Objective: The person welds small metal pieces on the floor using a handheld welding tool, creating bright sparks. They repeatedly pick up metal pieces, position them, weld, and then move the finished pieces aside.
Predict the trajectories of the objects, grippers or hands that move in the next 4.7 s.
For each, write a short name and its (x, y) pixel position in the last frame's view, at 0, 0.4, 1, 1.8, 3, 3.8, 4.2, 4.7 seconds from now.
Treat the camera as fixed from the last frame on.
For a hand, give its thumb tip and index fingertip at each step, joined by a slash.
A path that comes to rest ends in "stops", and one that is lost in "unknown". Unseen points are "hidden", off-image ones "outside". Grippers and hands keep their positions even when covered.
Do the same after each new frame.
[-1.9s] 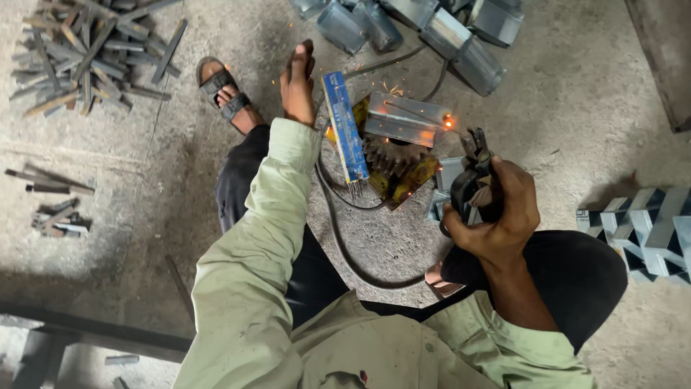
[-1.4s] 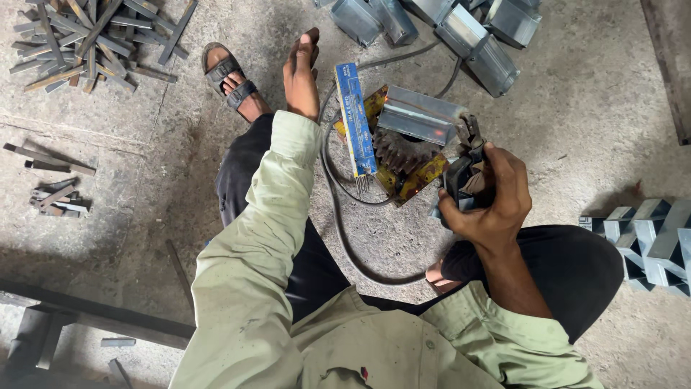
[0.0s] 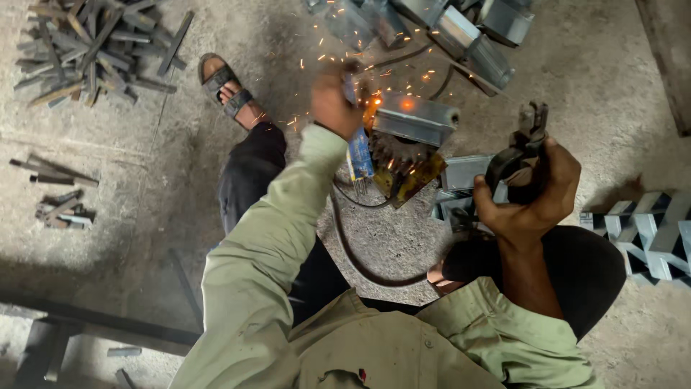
black welding electrode holder with rod: (523, 160) (541, 176) (551, 197) (525, 186) (526, 182) (537, 178) (539, 174) (451, 153)
left hand: (362, 88)/(355, 65) (401, 117)/(401, 112) (385, 125)/(394, 123) (392, 102)/(409, 90) (366, 84)/(370, 72) (367, 78)/(369, 65) (364, 74)/(365, 54) (294, 27)/(303, 17)
right hand: (483, 176)/(551, 143) (504, 185)/(573, 157) (512, 205)/(582, 180) (488, 201)/(550, 169) (495, 200)/(552, 167) (502, 197)/(550, 167) (500, 190)/(564, 161) (431, 177)/(465, 133)

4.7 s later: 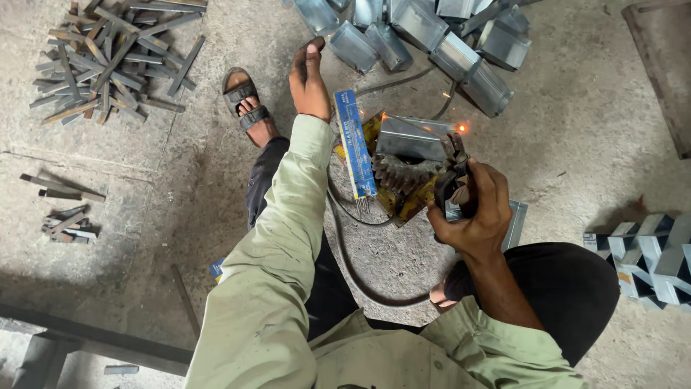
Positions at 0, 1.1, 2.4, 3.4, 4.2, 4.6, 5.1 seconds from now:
black welding electrode holder with rod: (457, 178) (470, 171) (517, 190) (629, 210) (442, 222) (459, 213) (494, 217)
galvanized folded metal piece: (415, 139) (415, 139) (424, 143) (439, 141) (423, 136) stops
left hand: (310, 49)/(319, 40) (313, 51)/(324, 44) (419, 170)/(415, 168) (406, 152)/(418, 132) (383, 115)/(389, 97) stops
right hand: (436, 200)/(472, 160) (449, 191)/(489, 154) (504, 178)/(534, 160) (591, 222)/(663, 201) (429, 245)/(449, 206) (442, 230)/(473, 198) (486, 207)/(507, 209)

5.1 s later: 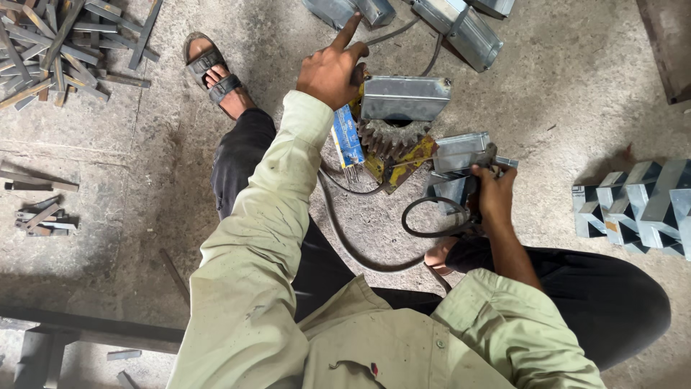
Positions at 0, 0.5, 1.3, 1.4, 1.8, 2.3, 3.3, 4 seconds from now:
black welding electrode holder with rod: (483, 178) (389, 231) (416, 196) (416, 194) (415, 194) (478, 172) (450, 156) (632, 154)
galvanized folded metal piece: (404, 98) (406, 99) (402, 101) (402, 101) (401, 99) (405, 102) (405, 102) (419, 98)
left hand: (355, 74)/(362, 53) (357, 69)/(362, 51) (356, 71)/(360, 54) (357, 72)/(360, 54) (356, 69)/(359, 50) (298, 12)/outside (302, 19)/(296, 6) (401, 104)/(413, 58)
right hand: (474, 168)/(495, 169) (394, 258)/(383, 221) (411, 218)/(420, 179) (411, 219)/(420, 179) (411, 215)/(418, 179) (449, 189)/(501, 153) (430, 179)/(464, 139) (596, 167)/(675, 150)

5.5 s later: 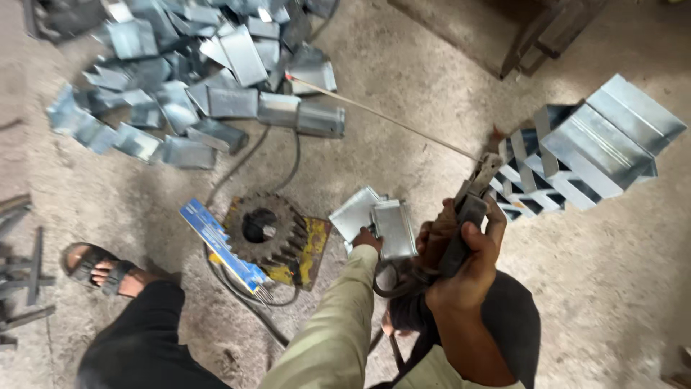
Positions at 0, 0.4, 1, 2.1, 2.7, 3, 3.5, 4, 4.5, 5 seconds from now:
black welding electrode holder with rod: (464, 216) (449, 230) (363, 263) (330, 281) (330, 273) (326, 273) (335, 264) (321, 263) (333, 257) (341, 250)
galvanized folded metal piece: (394, 229) (382, 206) (233, 210) (243, 201) (244, 203) (242, 202) (244, 201) (261, 201) (255, 199) (251, 189)
left hand: (385, 236)/(367, 227) (366, 218)/(361, 203) (230, 223)/(226, 202) (254, 243)/(252, 243) (249, 256)/(251, 244) (253, 242)/(251, 238) (253, 252)/(255, 245) (265, 243)/(266, 238) (259, 243)/(251, 220) (261, 228)/(259, 222)
right hand: (470, 227)/(480, 195) (470, 222)/(435, 215) (345, 284)/(369, 238) (323, 299)/(332, 266) (322, 295)/(330, 259) (319, 295)/(327, 260) (325, 289)/(336, 257) (316, 286)/(324, 247) (327, 282)/(336, 245) (330, 274)/(346, 238)

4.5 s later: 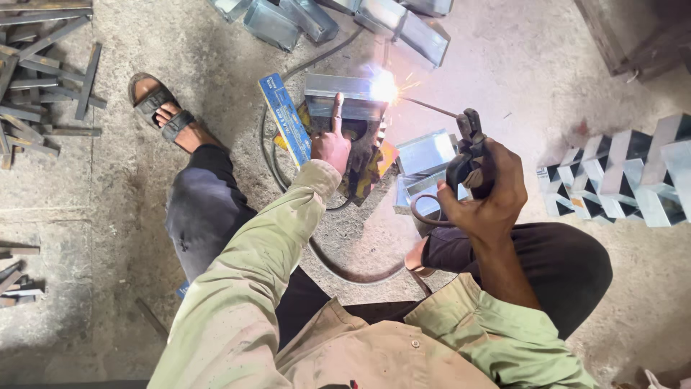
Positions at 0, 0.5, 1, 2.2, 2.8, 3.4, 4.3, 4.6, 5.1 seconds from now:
black welding electrode holder with rod: (471, 155) (486, 149) (397, 170) (370, 164) (375, 158) (419, 151) (504, 158) (462, 156) (447, 147)
galvanized folded metal piece: (345, 97) (341, 89) (353, 112) (351, 110) (354, 106) (336, 114) (342, 102) (340, 101) (334, 112)
left hand: (338, 141)/(338, 115) (339, 129)/(339, 123) (366, 147)/(359, 122) (360, 149)/(351, 113) (357, 140)/(353, 109) (342, 120)/(342, 101) (323, 101)/(337, 84) (325, 95)/(337, 72) (284, 100)/(287, 83)
right hand: (446, 178)/(488, 141) (455, 171)/(506, 136) (380, 192)/(407, 150) (360, 187)/(375, 145) (364, 185)/(385, 144) (391, 178)/(439, 137) (465, 178)/(529, 151) (432, 173)/(483, 139) (421, 168)/(463, 130)

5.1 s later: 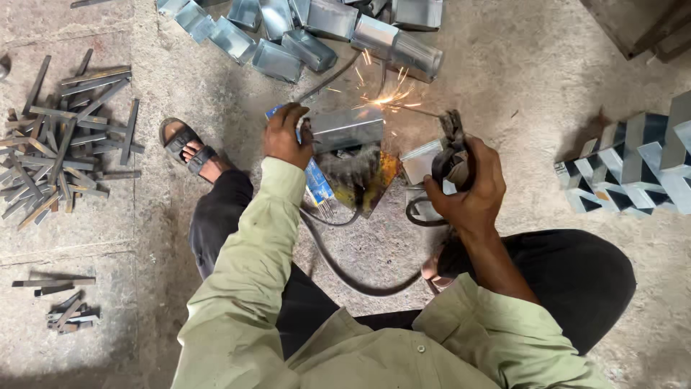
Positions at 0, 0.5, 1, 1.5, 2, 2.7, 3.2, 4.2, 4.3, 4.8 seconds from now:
black welding electrode holder with rod: (453, 155) (454, 155) (452, 149) (440, 151) (396, 165) (394, 162) (395, 165) (594, 169) (618, 156) (651, 157)
galvanized folded metal piece: (347, 128) (347, 128) (347, 128) (347, 128) (347, 128) (347, 128) (347, 128) (318, 4) hidden hidden
left hand: (303, 126)/(304, 111) (295, 123)/(296, 110) (296, 119)/(296, 109) (269, 113)/(259, 93) (223, 101)/(212, 91) (229, 99)/(212, 88) (225, 101)/(213, 93) (328, 33)/(329, 20) outside (446, 214)/(443, 207)
right hand: (431, 176)/(467, 137) (431, 175)/(468, 138) (433, 172)/(462, 136) (417, 174)/(453, 133) (382, 185)/(401, 144) (381, 186)/(396, 145) (384, 189)/(401, 148) (554, 175)/(631, 152) (579, 172)/(654, 153) (632, 162)/(681, 147)

